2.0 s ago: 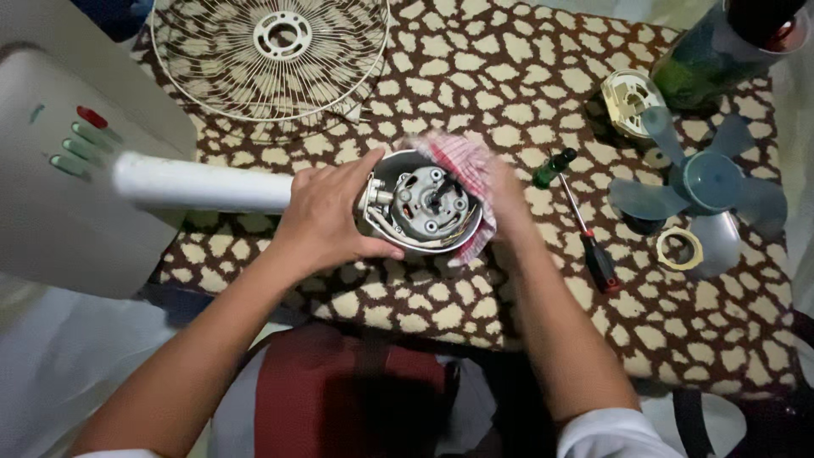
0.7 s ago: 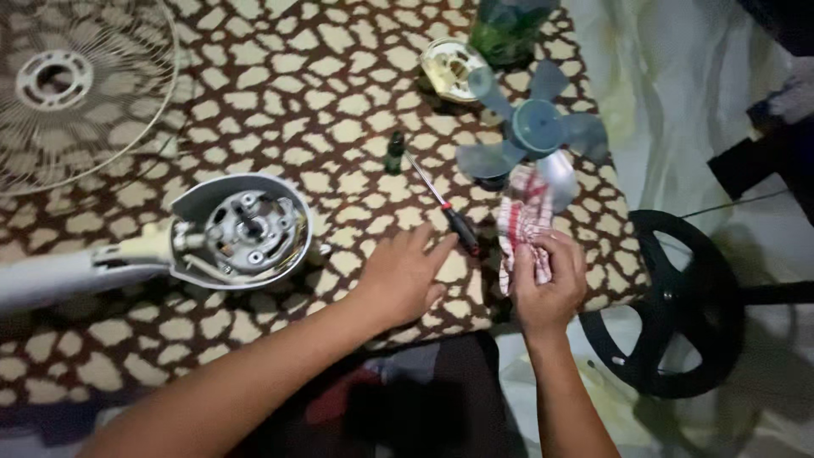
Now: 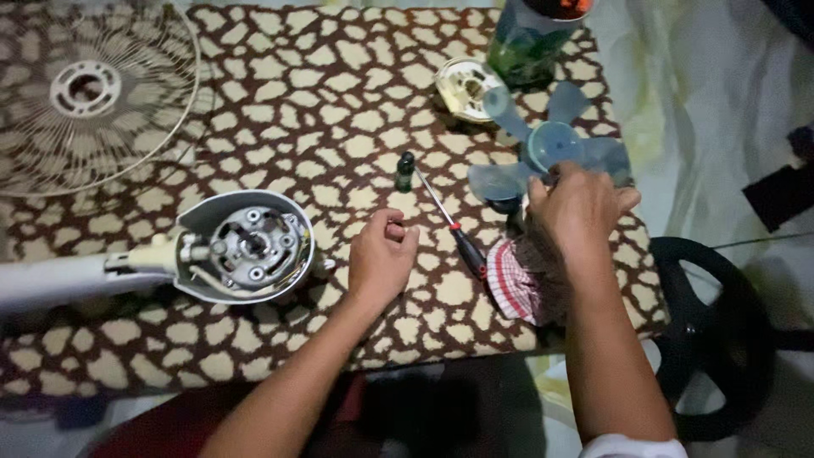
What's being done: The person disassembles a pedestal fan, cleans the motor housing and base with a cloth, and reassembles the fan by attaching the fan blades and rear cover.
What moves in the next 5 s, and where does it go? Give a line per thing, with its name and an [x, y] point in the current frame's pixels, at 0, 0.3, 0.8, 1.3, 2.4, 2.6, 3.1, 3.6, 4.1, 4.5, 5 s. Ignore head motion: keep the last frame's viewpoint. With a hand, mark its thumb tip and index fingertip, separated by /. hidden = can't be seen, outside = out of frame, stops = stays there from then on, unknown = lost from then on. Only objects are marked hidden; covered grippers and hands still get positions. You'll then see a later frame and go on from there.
red and white checkered cloth: [524, 280] [524, 280] [524, 280] [524, 280] [524, 280] [524, 280] [524, 280] [544, 278] [556, 267] [483, 283] [522, 282]
blue five-blade fan propeller: [553, 148] [553, 148] [553, 148] [553, 148] [561, 144] [616, 126] [477, 245] [420, 273] [415, 264] [410, 271] [439, 267]
small green bottle: [404, 172] [404, 172] [438, 140] [462, 163] stops
left hand: [417, 233]/[399, 220] [416, 211]/[385, 176] [447, 158]/[432, 138] [425, 251]/[412, 225] [403, 263]/[399, 245] [401, 261]/[398, 246] [402, 266]/[411, 267] [383, 306]/[383, 291] [411, 321]/[373, 275] [398, 329]/[371, 273] [431, 314]/[394, 273]
right hand: [535, 189]/[554, 181] [495, 192]/[510, 178] [518, 166]/[537, 148] [430, 218]/[434, 209] [589, 184]/[585, 186] [644, 171]/[646, 172] [530, 275]/[533, 262] [523, 280]/[548, 242] [581, 249]/[597, 224] [469, 251]/[453, 225] [537, 242]/[530, 220]

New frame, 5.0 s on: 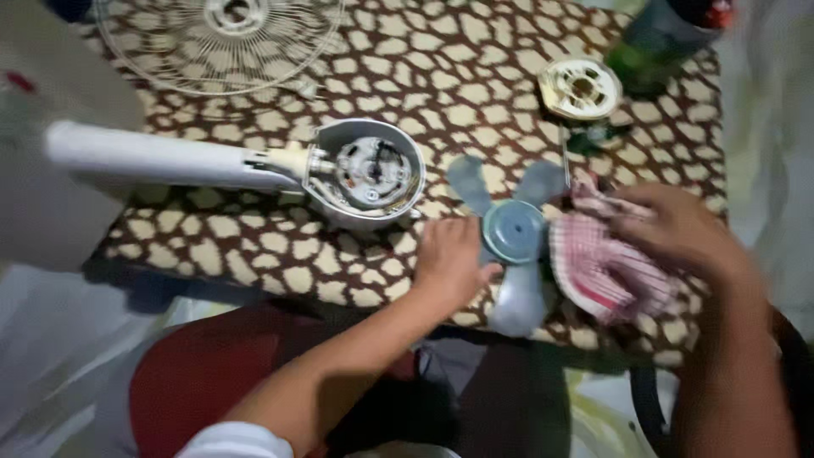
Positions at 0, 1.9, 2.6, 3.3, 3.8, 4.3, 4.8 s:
red and white checkered cloth: [608, 254] [645, 229] stops
white wire fan grille: [235, 13] [235, 13] [235, 13] [235, 13] [235, 13] [238, 9] outside
yellowish plastic motor cover: [581, 89] [581, 89] [578, 58] [583, 44] stops
small green bottle: [589, 140] [652, 85] [645, 80] [635, 87] [626, 93] stops
left hand: [501, 269]/[475, 222] outside [551, 69]/[544, 75] [659, 39]/[622, 24] outside [169, 64]/[185, 67] [170, 48]/[176, 41]
right hand: [622, 229]/[618, 209] [644, 85]/[685, 53] [633, 87]/[679, 41] [666, 56]/[735, 21] [439, 46]/[436, 36] [390, 39]/[386, 39] [435, 13]/[431, 21]

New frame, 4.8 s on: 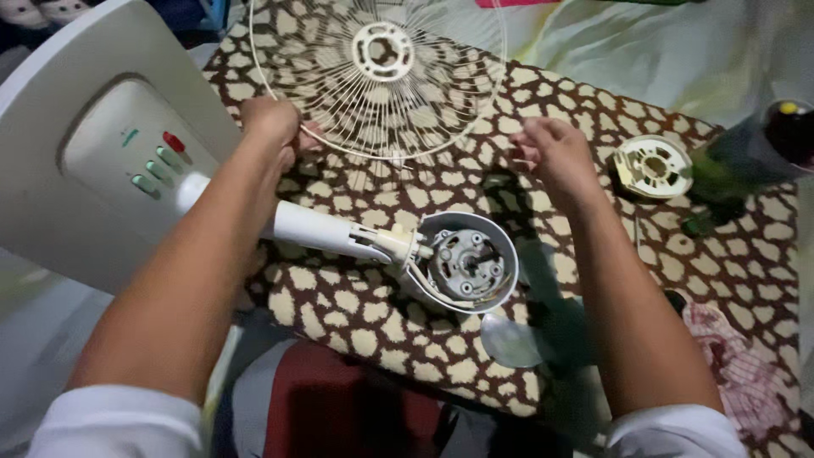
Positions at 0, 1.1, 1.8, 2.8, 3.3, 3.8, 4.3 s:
white wire fan grille: [383, 52] [512, 89] [477, 114] stops
yellowish plastic motor cover: [654, 167] [654, 167] [646, 161] [527, 368] [498, 317] [498, 214] [463, 239]
left hand: [291, 107]/[296, 102] [364, 123]/[371, 114] [384, 127]/[398, 120] [492, 357]/[497, 333] [449, 340]/[445, 323] [405, 227]/[401, 191] [411, 245]/[404, 181]
right hand: [533, 119]/[523, 122] [546, 166]/[549, 162] [612, 189]/[641, 163] [559, 320]/[557, 320] [490, 403]/[573, 286] [474, 298]/[589, 185] [447, 305]/[527, 195]

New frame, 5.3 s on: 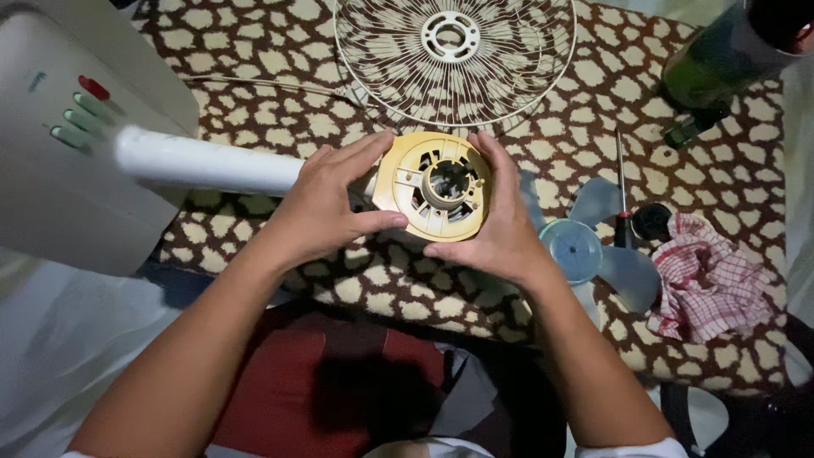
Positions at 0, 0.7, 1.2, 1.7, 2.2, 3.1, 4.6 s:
white pedestal fan body: [254, 169] [249, 170] [242, 177] [249, 173] [241, 194] [240, 216] [228, 192]
yellowish plastic motor cover: [432, 186] [434, 188] [428, 190] [435, 193] [420, 236] [417, 256] [435, 237]
left hand: [401, 228]/[387, 135] [385, 236]/[395, 137] [394, 215]/[390, 134] [403, 197]/[398, 125] [393, 212]/[386, 186] [389, 236]/[390, 193] [351, 244]/[382, 185]
right hand: [428, 252]/[488, 133] [440, 241]/[481, 150] [433, 245]/[471, 149] [479, 176]/[477, 146] [461, 190]/[445, 181] [456, 216]/[440, 198] [456, 287]/[526, 205]

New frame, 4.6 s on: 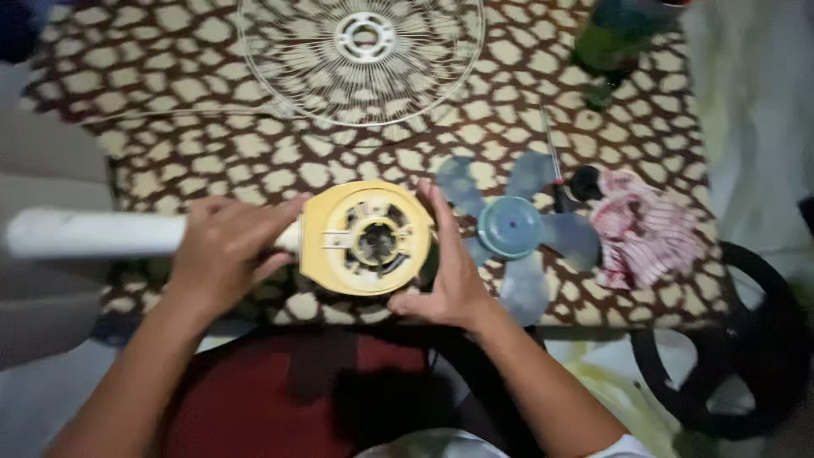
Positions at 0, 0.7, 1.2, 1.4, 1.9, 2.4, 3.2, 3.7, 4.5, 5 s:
white pedestal fan body: [153, 234] [156, 226] [160, 236] [155, 242] [151, 245] [155, 247] [154, 249] [154, 247] [160, 246] [162, 248]
yellowish plastic motor cover: [366, 238] [361, 238] [371, 247] [370, 249] [365, 249] [368, 253] stops
small metal screw: hidden hidden [415, 201] [403, 207] [396, 212] [384, 223] [379, 224] stops
left hand: [289, 261]/[302, 198] [288, 259]/[297, 197] [291, 268]/[308, 203] [290, 269]/[306, 206] [289, 272]/[303, 207] [294, 272]/[305, 210] [292, 275]/[306, 209] [296, 276]/[309, 205] [304, 283]/[313, 206] [306, 287]/[315, 211]
right hand: [399, 281]/[445, 190] [575, 125]/[575, 119] [431, 199]/[424, 183] [407, 210]/[398, 195] [403, 218]/[394, 204] [390, 234]/[380, 217] [384, 229]/[375, 218] [387, 227]/[379, 216] [387, 239]/[373, 225] [388, 240]/[376, 224]

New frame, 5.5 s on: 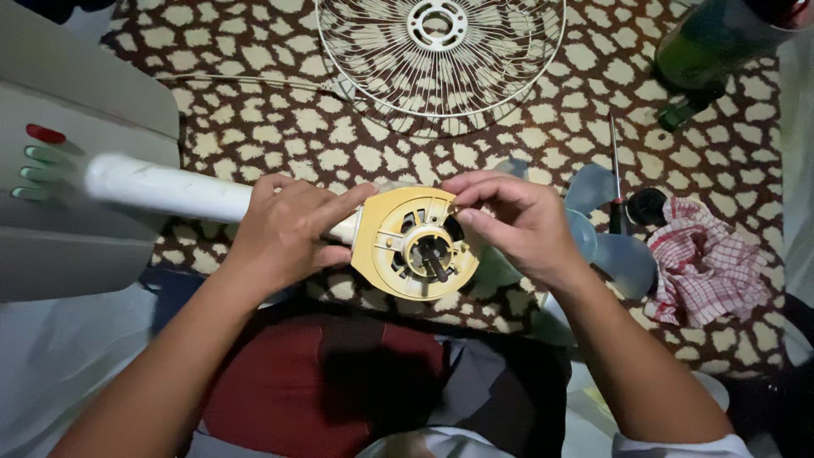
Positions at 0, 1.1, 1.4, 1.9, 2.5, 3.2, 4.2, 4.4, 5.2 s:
white pedestal fan body: [221, 200] [222, 198] [220, 198] [224, 194] [228, 191] [226, 194] [224, 189] [222, 188] [220, 178]
yellowish plastic motor cover: [415, 243] [416, 244] [416, 242] [416, 241] [421, 237] [425, 238] [428, 230] [427, 229] [418, 217]
black and red screwdriver: [618, 200] [618, 200] [618, 200] [618, 200] [626, 200] [722, 170] [625, 275] [618, 271] [617, 151]
small metal screw: [453, 209] [437, 221] [436, 219] hidden hidden [445, 214] [450, 204] [448, 203] hidden
left hand: [348, 262]/[373, 188] [348, 262]/[371, 191] [348, 261]/[368, 189] [348, 256]/[372, 185] [348, 250]/[373, 181] [353, 253]/[378, 183] [359, 246]/[381, 177] [358, 246]/[380, 177] [347, 237]/[369, 166]
right hand: [465, 218]/[458, 207] [445, 229]/[440, 214] [447, 227]/[440, 214] [481, 214]/[471, 194] [611, 224]/[648, 228] [780, 213]/[807, 188] [683, 316]/[780, 314] [682, 319]/[773, 312] [618, 173]/[639, 161]

